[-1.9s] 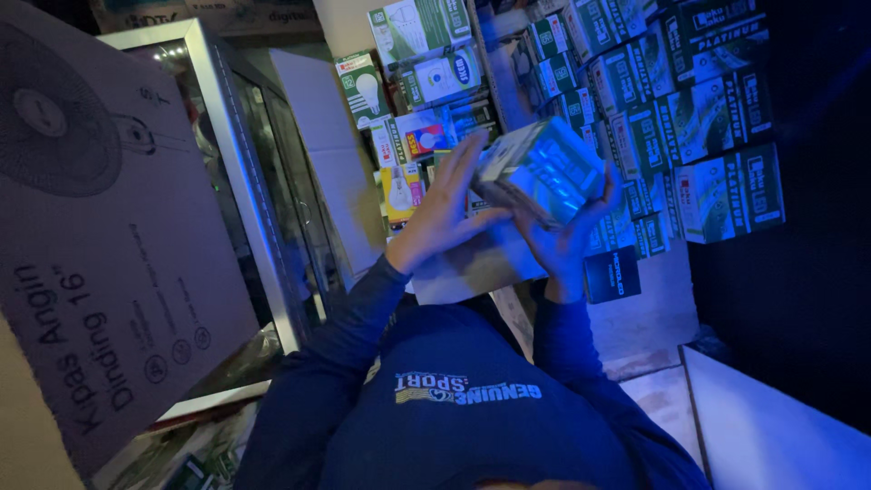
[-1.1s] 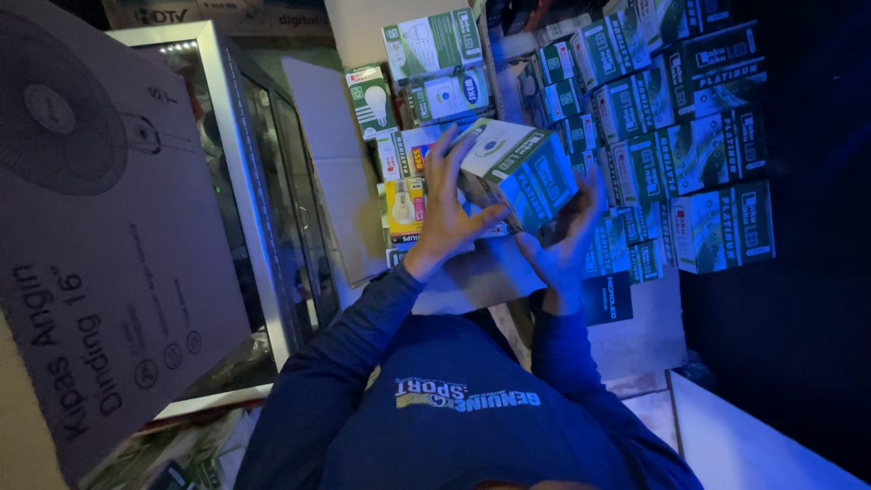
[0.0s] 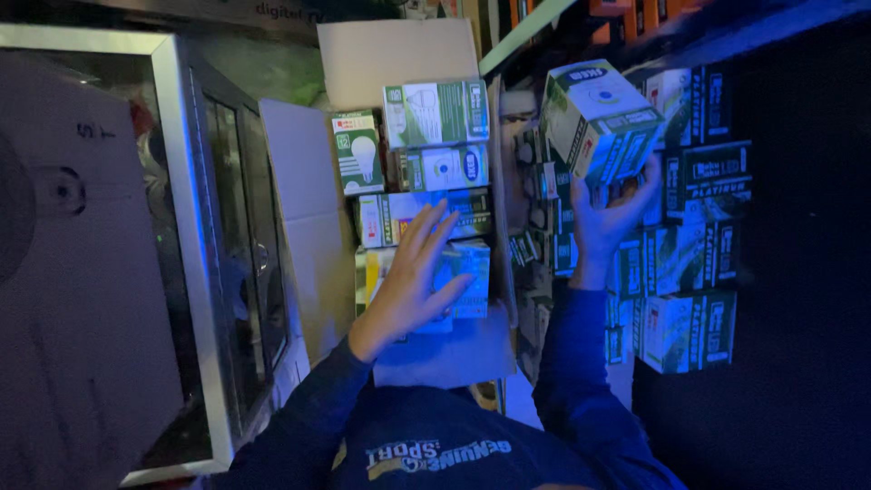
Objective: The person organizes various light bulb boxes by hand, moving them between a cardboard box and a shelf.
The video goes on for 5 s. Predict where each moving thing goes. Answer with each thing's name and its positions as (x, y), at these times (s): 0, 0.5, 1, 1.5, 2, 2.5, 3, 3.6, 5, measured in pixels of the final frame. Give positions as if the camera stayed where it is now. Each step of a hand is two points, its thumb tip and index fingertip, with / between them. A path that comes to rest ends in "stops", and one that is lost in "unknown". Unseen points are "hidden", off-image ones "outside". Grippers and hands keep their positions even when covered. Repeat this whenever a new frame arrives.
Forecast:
green and white LED bulb box: (602, 122) (590, 115) (592, 107) (593, 90) (588, 95) (594, 91) stops
green and white bulb box with bulb diagram: (435, 113) (435, 113) (435, 113) (435, 113) (435, 113) (435, 113) (435, 113) (438, 119) (606, 211)
left hand: (468, 279)/(456, 213) (460, 247)/(450, 177) (455, 239)/(446, 174) (453, 235)/(445, 170) (452, 235)/(442, 173) (451, 240)/(440, 178) (434, 241)/(415, 186) (431, 250)/(408, 194) (476, 295)/(463, 236)
right hand: (577, 184)/(649, 155) (569, 163)/(636, 131) (572, 136)/(637, 102) (572, 111)/(627, 75) (571, 114)/(617, 89) (567, 126)/(606, 99) (460, 167)/(475, 110) (468, 152)/(463, 87) (608, 266)/(681, 239)

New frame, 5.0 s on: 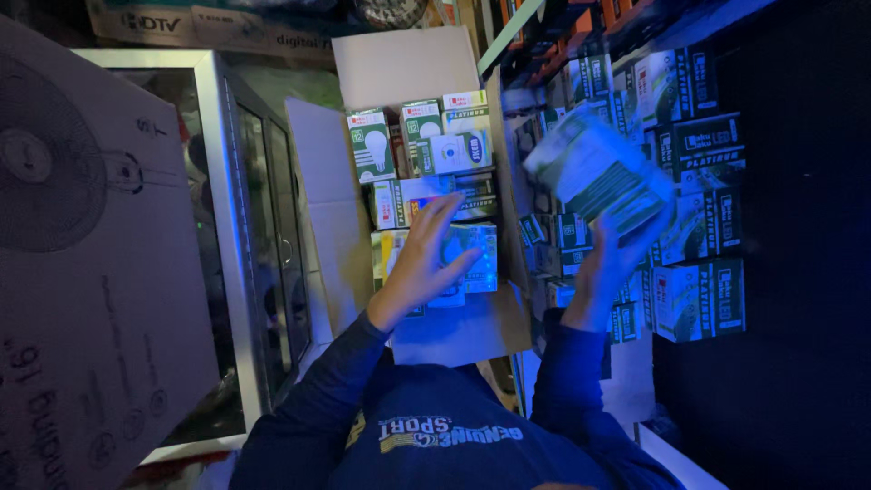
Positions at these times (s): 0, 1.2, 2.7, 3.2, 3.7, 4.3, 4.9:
green and white bulb box with bulb diagram: (596, 170) (551, 149) (547, 87) stops
small white and green bulb box with oval logo: (453, 152) (453, 152) (453, 152) (453, 152) (453, 152) (437, 143) (405, 158)
green and white Platinum LED bulb box: (465, 110) (465, 110) (465, 110) (465, 110) (465, 110) (465, 110) (466, 129)
left hand: (475, 252)/(459, 197) (484, 213)/(454, 152) (458, 221)/(450, 175) (455, 224)/(445, 179) (430, 245)/(413, 204) (424, 264)/(394, 215) (420, 244)/(391, 199)
right hand: (599, 218)/(669, 188) (575, 198)/(610, 158) (527, 102)/(573, 64) (522, 124)/(548, 95) (471, 207)/(478, 158) (475, 173)/(463, 128) (463, 137)/(483, 100)

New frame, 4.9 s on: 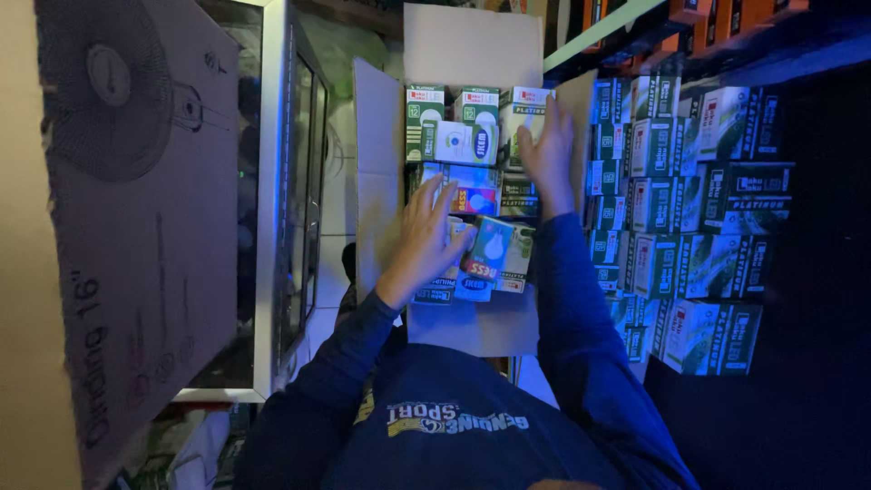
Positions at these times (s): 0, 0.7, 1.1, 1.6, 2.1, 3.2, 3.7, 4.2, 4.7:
green and white Platinum LED bulb box: (525, 122) (556, 124) (570, 201) (564, 248) (682, 180) (736, 93) (721, 75) (722, 72) (738, 60)
left hand: (470, 231)/(452, 180) (491, 226)/(472, 165) (527, 232)/(484, 158) (525, 227)/(523, 179) (535, 238)/(534, 186) (525, 201)/(521, 156) (519, 193)/(513, 151) (517, 195)/(515, 152) (522, 203)/(521, 159)
right hand: (523, 131)/(552, 97) (552, 147)/(616, 107) (571, 253)/(670, 214) (595, 309)/(646, 230) (689, 229)/(747, 204) (708, 115)/(783, 96) (699, 92)/(776, 67) (704, 86)/(777, 60) (687, 113)/(770, 82)

